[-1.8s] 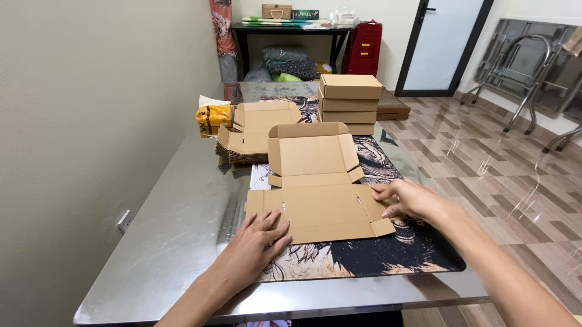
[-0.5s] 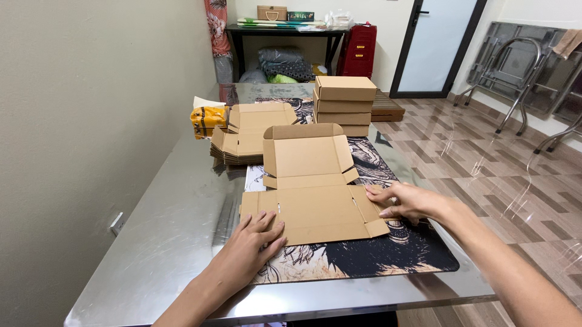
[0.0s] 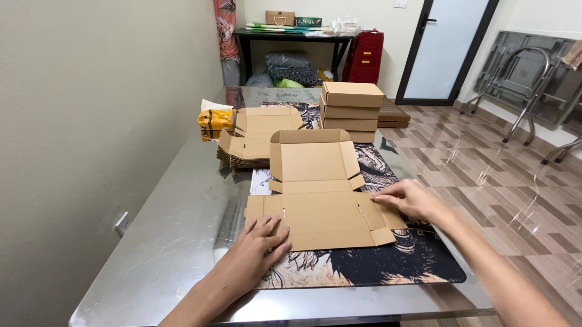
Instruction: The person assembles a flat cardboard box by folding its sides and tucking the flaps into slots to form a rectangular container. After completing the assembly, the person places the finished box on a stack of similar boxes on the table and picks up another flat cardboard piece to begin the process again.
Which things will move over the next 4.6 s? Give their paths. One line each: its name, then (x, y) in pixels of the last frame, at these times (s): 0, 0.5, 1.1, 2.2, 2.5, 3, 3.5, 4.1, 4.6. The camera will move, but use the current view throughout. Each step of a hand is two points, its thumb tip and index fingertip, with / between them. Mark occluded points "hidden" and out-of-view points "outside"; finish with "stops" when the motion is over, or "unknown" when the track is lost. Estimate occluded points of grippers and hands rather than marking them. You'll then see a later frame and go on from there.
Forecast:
flat brown cardboard box blank: (317, 193) (316, 191) (316, 191) (317, 192) (314, 193) (314, 191) (314, 192) (314, 192) (322, 204)
left hand: (289, 250)/(290, 240) (288, 243)/(286, 243) (291, 215)/(284, 201) (274, 222)/(272, 201) (271, 226)/(270, 200) (274, 233)/(273, 201) (279, 219)/(281, 202) (307, 229)/(312, 212) (324, 249)/(318, 220)
right hand: (376, 204)/(371, 199) (349, 210)/(354, 197) (355, 209)/(354, 200) (362, 232)/(350, 203) (363, 232)/(353, 200) (355, 231)/(343, 203) (307, 237)/(294, 205) (306, 234)/(309, 196) (333, 222)/(349, 202)

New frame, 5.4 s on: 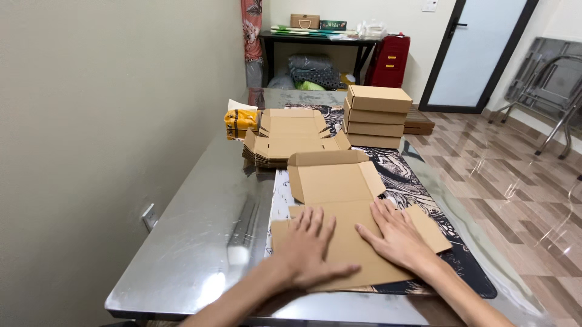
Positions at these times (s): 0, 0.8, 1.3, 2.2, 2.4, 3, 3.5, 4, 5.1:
flat brown cardboard box blank: (345, 216) (359, 217) (363, 217) (357, 217) (357, 216) (357, 215) (357, 217) stops
left hand: (361, 270)/(334, 219) (423, 294)/(417, 251) (338, 214)/(327, 196) (310, 203)/(303, 194) (309, 202)/(303, 194) (312, 204)/(296, 192) (315, 204)/(297, 190) (328, 211)/(321, 195) (321, 252)/(306, 210)
right hand: (358, 231)/(372, 206) (331, 204)/(335, 184) (340, 205)/(334, 190) (331, 205)/(327, 193) (336, 203)/(337, 196) (330, 203)/(331, 197) (333, 201)/(330, 194) (342, 211)/(335, 196) (356, 255)/(349, 208)

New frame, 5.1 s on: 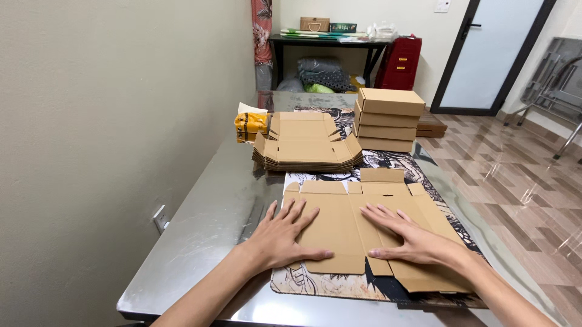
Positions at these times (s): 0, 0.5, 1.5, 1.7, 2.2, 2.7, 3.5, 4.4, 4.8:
flat brown cardboard box blank: (371, 227) (371, 227) (367, 226) (367, 227) (367, 226) (350, 227) stops
left hand: (333, 259)/(317, 215) (333, 257)/(318, 215) (326, 238)/(308, 212) (329, 249)/(307, 212) (335, 245)/(307, 214) (335, 219)/(316, 198) (330, 215)/(316, 197) (340, 225)/(343, 214) (395, 281)/(379, 230)
right hand: (368, 262)/(361, 214) (345, 261)/(341, 210) (303, 254)/(301, 205) (316, 236)/(317, 200) (357, 229)/(355, 204) (349, 215)/(352, 196) (389, 210)/(386, 193) (389, 216)/(379, 199) (397, 216)/(387, 205)

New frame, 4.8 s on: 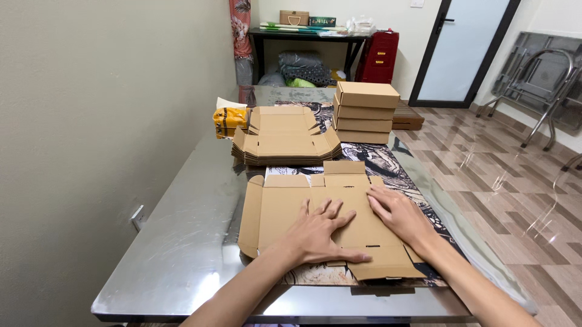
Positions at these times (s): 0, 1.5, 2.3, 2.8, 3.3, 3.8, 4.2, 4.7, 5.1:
left hand: (369, 264)/(355, 218) (295, 242)/(291, 211) (262, 237)/(253, 208) (251, 226)/(254, 207) (228, 228)/(251, 203) (249, 237)/(265, 211) (237, 229)/(264, 218) (244, 234)/(261, 217) (247, 239)/(257, 211)
right hand: (373, 204)/(364, 194) (380, 230)/(370, 209) (393, 231)/(384, 210) (399, 225)/(393, 206) (411, 220)/(403, 212) (412, 223)/(403, 211) (409, 224)/(402, 209) (409, 236)/(400, 209) (413, 228)/(402, 207)

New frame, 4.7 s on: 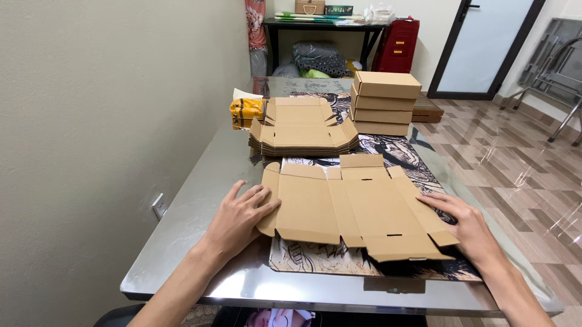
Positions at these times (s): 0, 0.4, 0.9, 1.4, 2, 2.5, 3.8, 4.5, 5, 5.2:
flat brown cardboard box blank: (350, 207) (352, 203) (354, 190) (358, 186) (359, 191) (360, 192) (362, 183) (343, 191) stops
left hand: (263, 222)/(280, 207) (266, 228)/(277, 201) (257, 209)/(275, 194) (253, 203)/(272, 190) (254, 204)/(272, 190) (250, 206)/(272, 192) (267, 183)/(265, 168) (256, 217)/(277, 205) (258, 218)/(282, 195) (256, 216)/(280, 193)
right hand: (429, 230)/(421, 203) (434, 221)/(423, 200) (443, 210)/(436, 194) (452, 208)/(442, 191) (457, 211)/(444, 192) (453, 208)/(438, 191) (446, 198)/(431, 185) (429, 219)/(418, 210) (419, 220)/(417, 201) (421, 217)/(417, 198)

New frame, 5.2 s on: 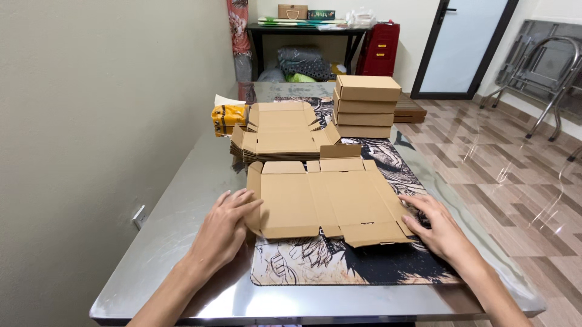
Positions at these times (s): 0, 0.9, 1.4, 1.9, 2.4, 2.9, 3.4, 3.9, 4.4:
flat brown cardboard box blank: (326, 198) (326, 199) (325, 199) (325, 199) (329, 198) (330, 197) (330, 198) (331, 198) (342, 200)
left hand: (236, 229)/(261, 204) (355, 296)/(364, 263) (353, 297)/(361, 267) (355, 285)/(361, 267) (366, 258)/(357, 244) (365, 259)/(365, 249) (363, 260)/(369, 248) (368, 262)/(372, 252) (355, 258)/(356, 243)
right hand: (404, 222)/(400, 202) (409, 219)/(401, 200) (395, 224)/(393, 205) (379, 224)/(382, 202) (394, 223)/(398, 194) (379, 240)/(377, 202) (393, 240)/(388, 203) (384, 220)/(386, 194) (373, 224)/(372, 196)

